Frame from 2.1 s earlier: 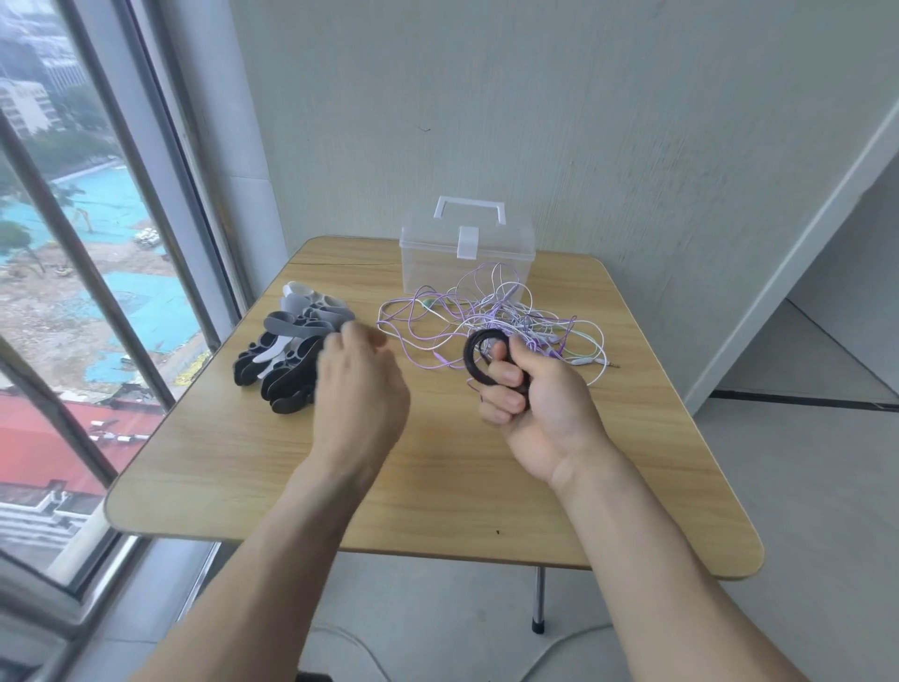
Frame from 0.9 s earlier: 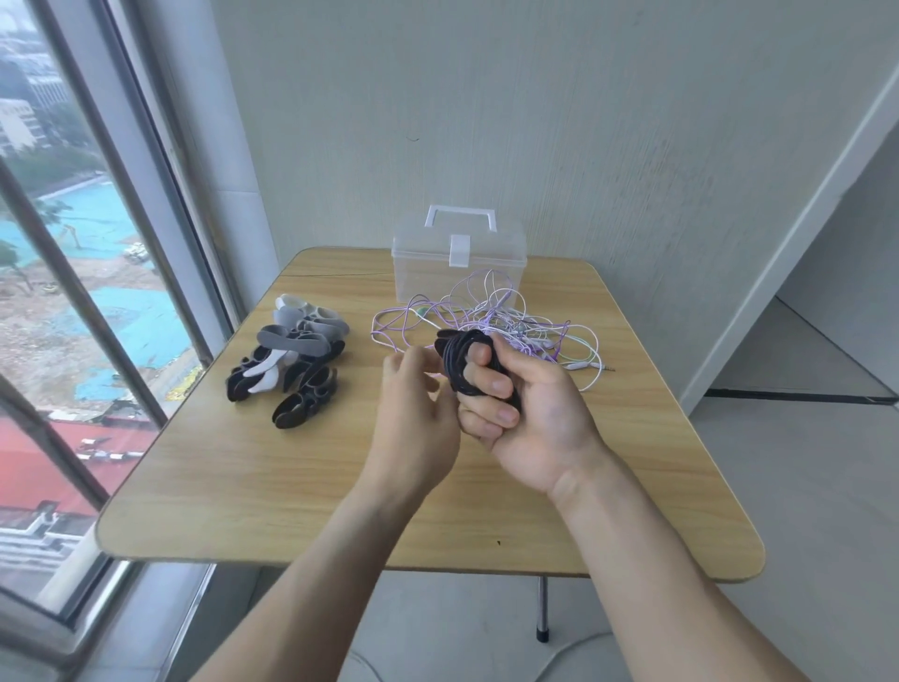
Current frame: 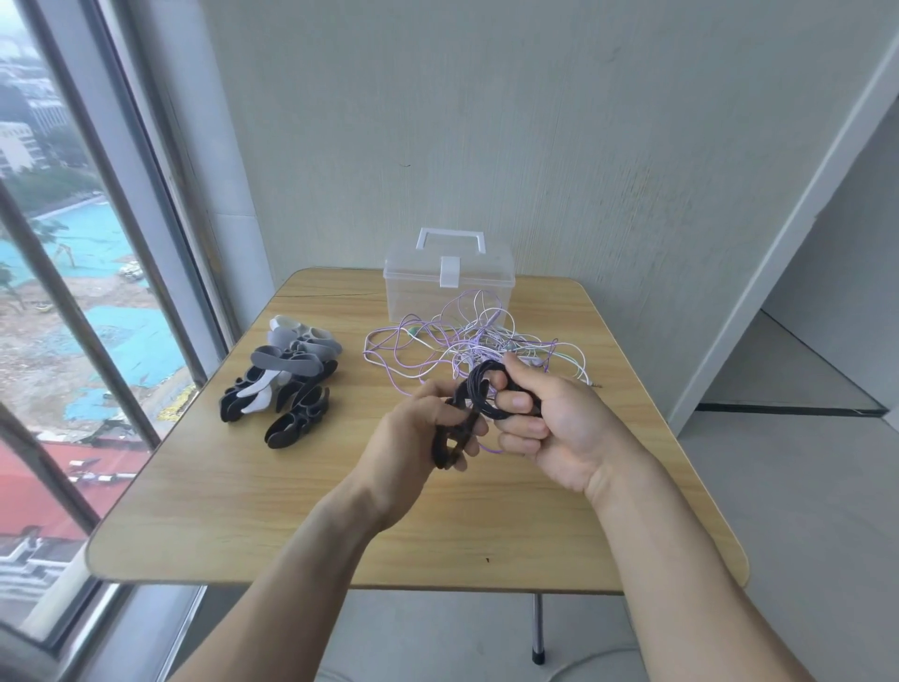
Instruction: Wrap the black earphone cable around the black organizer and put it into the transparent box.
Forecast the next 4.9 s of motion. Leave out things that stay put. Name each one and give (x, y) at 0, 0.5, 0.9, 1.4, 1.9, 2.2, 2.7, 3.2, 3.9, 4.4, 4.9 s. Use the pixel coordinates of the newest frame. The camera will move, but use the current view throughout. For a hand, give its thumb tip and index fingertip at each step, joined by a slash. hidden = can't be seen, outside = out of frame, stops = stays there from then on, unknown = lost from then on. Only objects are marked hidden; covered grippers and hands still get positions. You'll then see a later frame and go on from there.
black earphone cable: (493, 389) (477, 403) (480, 395) (478, 398) (477, 397) (477, 406) (477, 428) (471, 415) (461, 422) (468, 383) (474, 377)
black cable organizer: (452, 429) (446, 427) (454, 423) (460, 423) (452, 412) (450, 417) (451, 416) (447, 395) (431, 396) (438, 386) (452, 377)
left hand: (469, 423)/(482, 402) (457, 411)/(474, 404) (450, 387)/(473, 412) (451, 378)/(476, 407) (468, 380)/(487, 404) (463, 402)/(466, 409) (491, 397)/(461, 411) (455, 389)/(465, 378) (466, 383)/(444, 394) (460, 386)/(437, 378) (455, 385)/(446, 361)
right hand: (501, 353)/(499, 384) (481, 364)/(485, 394) (491, 355)/(488, 391) (489, 357)/(487, 396) (486, 356)/(484, 394) (483, 366)/(488, 404) (475, 379)/(484, 421) (462, 392)/(474, 414) (435, 416)/(439, 431) (474, 387)/(467, 395) (487, 384)/(475, 351)

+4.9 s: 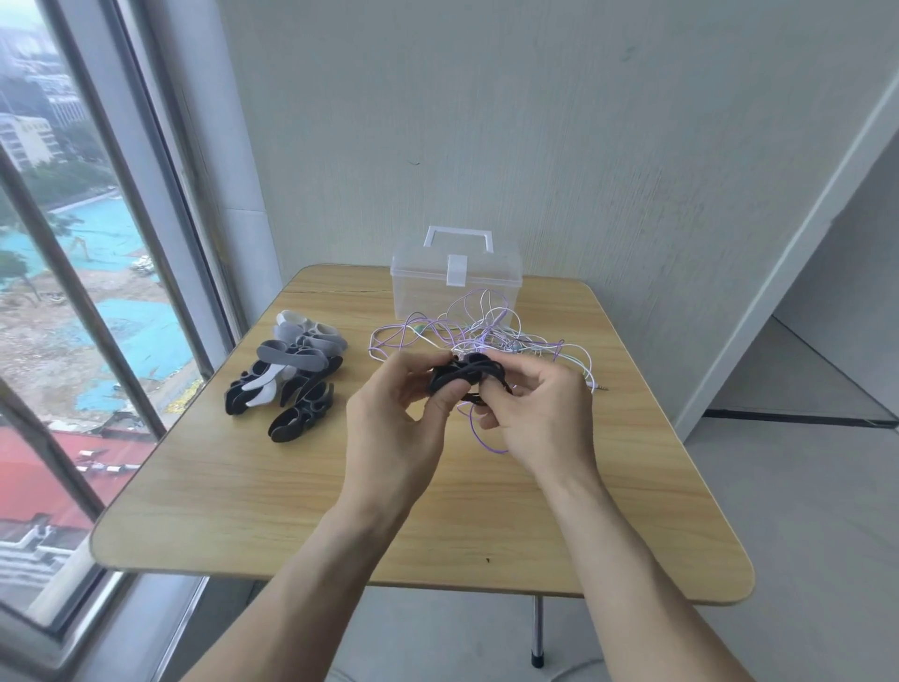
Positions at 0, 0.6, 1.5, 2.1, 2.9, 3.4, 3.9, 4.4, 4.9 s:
black earphone cable: (478, 375) (456, 371) (455, 370) (419, 367) (402, 365) (425, 357) (428, 357) (420, 362) (419, 358)
black cable organizer: (455, 375) (437, 368) (439, 374) (410, 362) (394, 363) (424, 358) (432, 359) (414, 362) (419, 364)
left hand: (459, 383)/(450, 359) (433, 367)/(419, 352) (415, 362)/(416, 358) (380, 365)/(398, 366) (374, 372)/(403, 369) (405, 370)/(423, 374) (420, 387)/(445, 383) (424, 396)/(435, 381) (424, 380)/(438, 382)
right hand: (491, 383)/(479, 349) (458, 375)/(459, 373) (475, 363)/(456, 359) (459, 372)/(441, 371) (433, 400)/(426, 395) (418, 395)/(410, 393) (437, 397)/(447, 382) (441, 401)/(429, 382) (430, 398)/(428, 376)

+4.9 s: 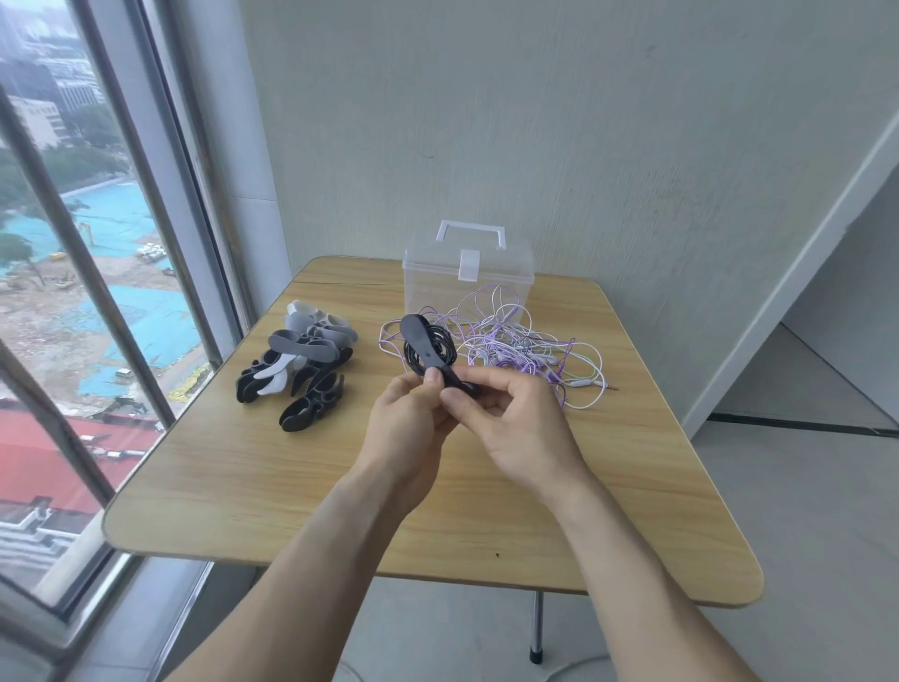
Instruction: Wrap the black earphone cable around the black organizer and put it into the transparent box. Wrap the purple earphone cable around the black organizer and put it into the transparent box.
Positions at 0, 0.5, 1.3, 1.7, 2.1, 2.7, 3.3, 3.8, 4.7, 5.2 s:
black earphone cable: (433, 352) (447, 355) (430, 356) (440, 364) (423, 323) (416, 287) (453, 231) (449, 249) (442, 285) (442, 285)
black cable organizer: (433, 357) (445, 360) (431, 362) (440, 381) (416, 334) (412, 293) (451, 227) (445, 297) (434, 289) (434, 289)
left hand: (437, 373)/(450, 377) (453, 382)/(460, 373) (441, 377)/(454, 375) (442, 382)/(462, 382) (407, 340)/(429, 342) (405, 296)/(417, 303) (438, 228)/(437, 227) (441, 270)/(442, 269) (444, 375)/(460, 341) (452, 377)/(453, 387)
right hand: (444, 392)/(443, 369) (479, 383)/(465, 376) (465, 398)/(466, 374) (464, 374)/(476, 372) (496, 294)/(495, 282) (465, 274)/(468, 259) (472, 167)/(467, 170) (476, 136)/(497, 150) (493, 306)/(493, 299) (503, 428)/(510, 377)

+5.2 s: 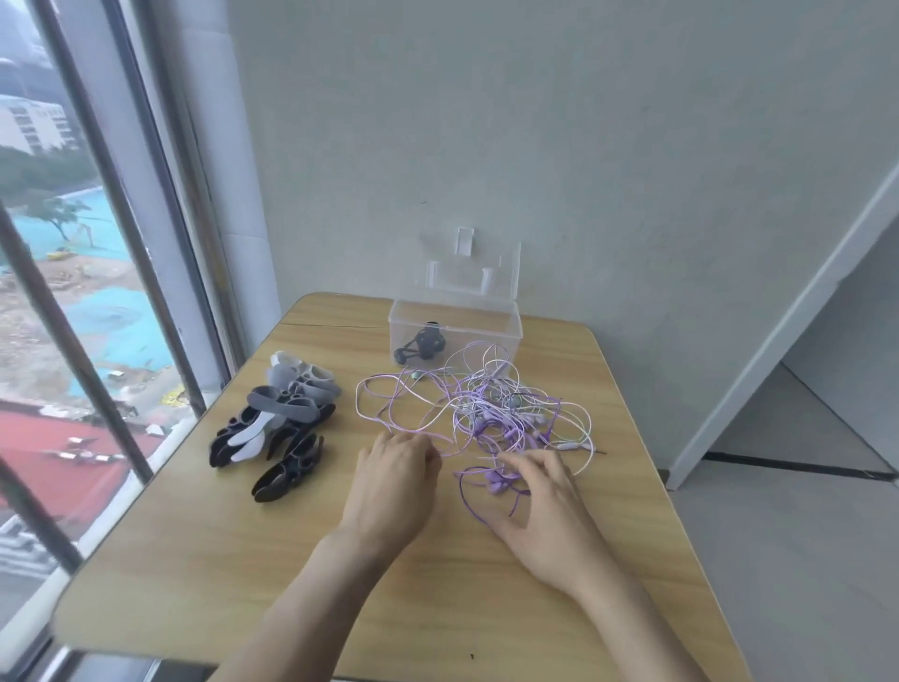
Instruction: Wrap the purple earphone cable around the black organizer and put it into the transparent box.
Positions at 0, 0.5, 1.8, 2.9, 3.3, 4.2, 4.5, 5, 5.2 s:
purple earphone cable: (458, 419) (506, 455) (535, 446) (579, 477) (532, 506) (552, 481) (542, 504) (571, 454) (574, 462)
left hand: (434, 447)/(434, 457) (540, 486)/(554, 489) (416, 431)/(416, 456) (453, 480)/(447, 492) (478, 476)/(452, 508) (456, 473)/(467, 481) (453, 456)/(455, 467) (478, 448)/(475, 458) (460, 452)/(473, 453)
right hand: (484, 504)/(494, 448) (535, 492)/(505, 432) (615, 456)/(606, 489) (677, 415)/(678, 459) (508, 481)/(513, 483) (581, 414)/(577, 447) (529, 461)/(545, 500) (572, 419)/(594, 467) (599, 399)/(609, 450)

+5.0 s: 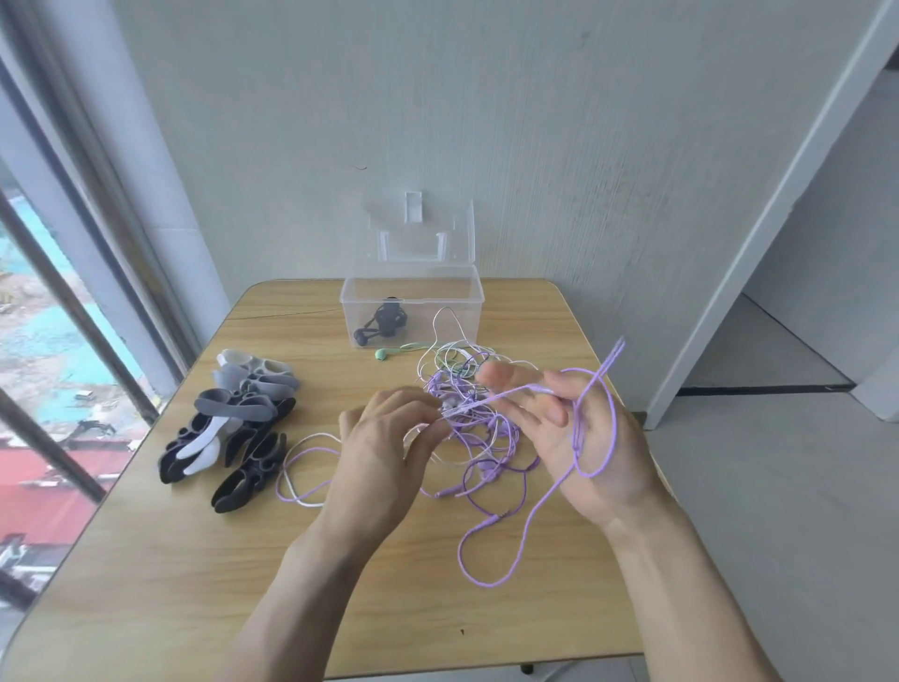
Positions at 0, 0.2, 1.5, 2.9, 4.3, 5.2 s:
purple earphone cable: (541, 415) (546, 423) (532, 434) (497, 289) (561, 399) (550, 404)
left hand: (447, 422)/(446, 432) (430, 428)/(444, 428) (360, 395)/(360, 371) (459, 392)/(407, 328) (334, 369)/(354, 403) (512, 511)/(524, 557)
right hand: (536, 379)/(562, 427) (562, 355)/(576, 407) (503, 385)/(501, 399) (479, 223)/(469, 240) (623, 398)/(612, 411) (573, 310)/(565, 321)

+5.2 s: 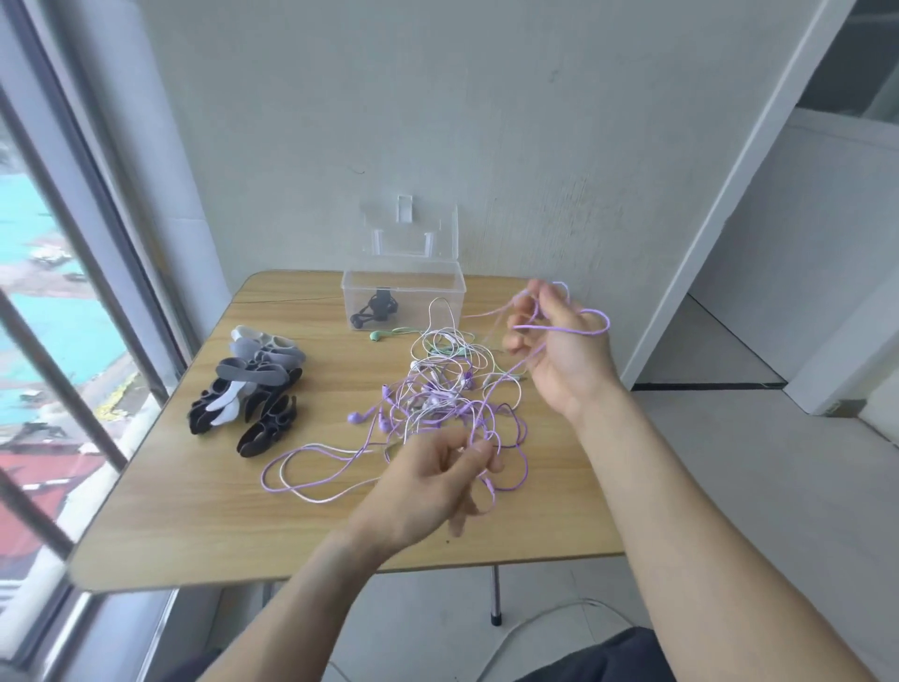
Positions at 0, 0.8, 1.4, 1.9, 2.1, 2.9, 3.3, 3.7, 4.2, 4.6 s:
purple earphone cable: (517, 359) (436, 397) (441, 372) (453, 401) (448, 407) (443, 414) (438, 424) (437, 430) (443, 434) (433, 411)
left hand: (487, 436)/(495, 470) (418, 389)/(435, 406) (320, 353)/(341, 365) (428, 403)/(444, 421) (428, 405)/(441, 434) (406, 385)/(411, 371) (411, 411)/(425, 393) (427, 427)/(444, 413) (431, 453)/(447, 468) (417, 395)/(412, 419)
right hand: (536, 291)/(529, 297) (464, 368)/(463, 353) (540, 371)/(560, 409) (435, 407)/(429, 382) (448, 392)/(452, 398) (456, 423)/(444, 425) (439, 443)/(435, 447) (439, 452)/(433, 456) (435, 421)/(452, 408) (432, 398)/(430, 417)

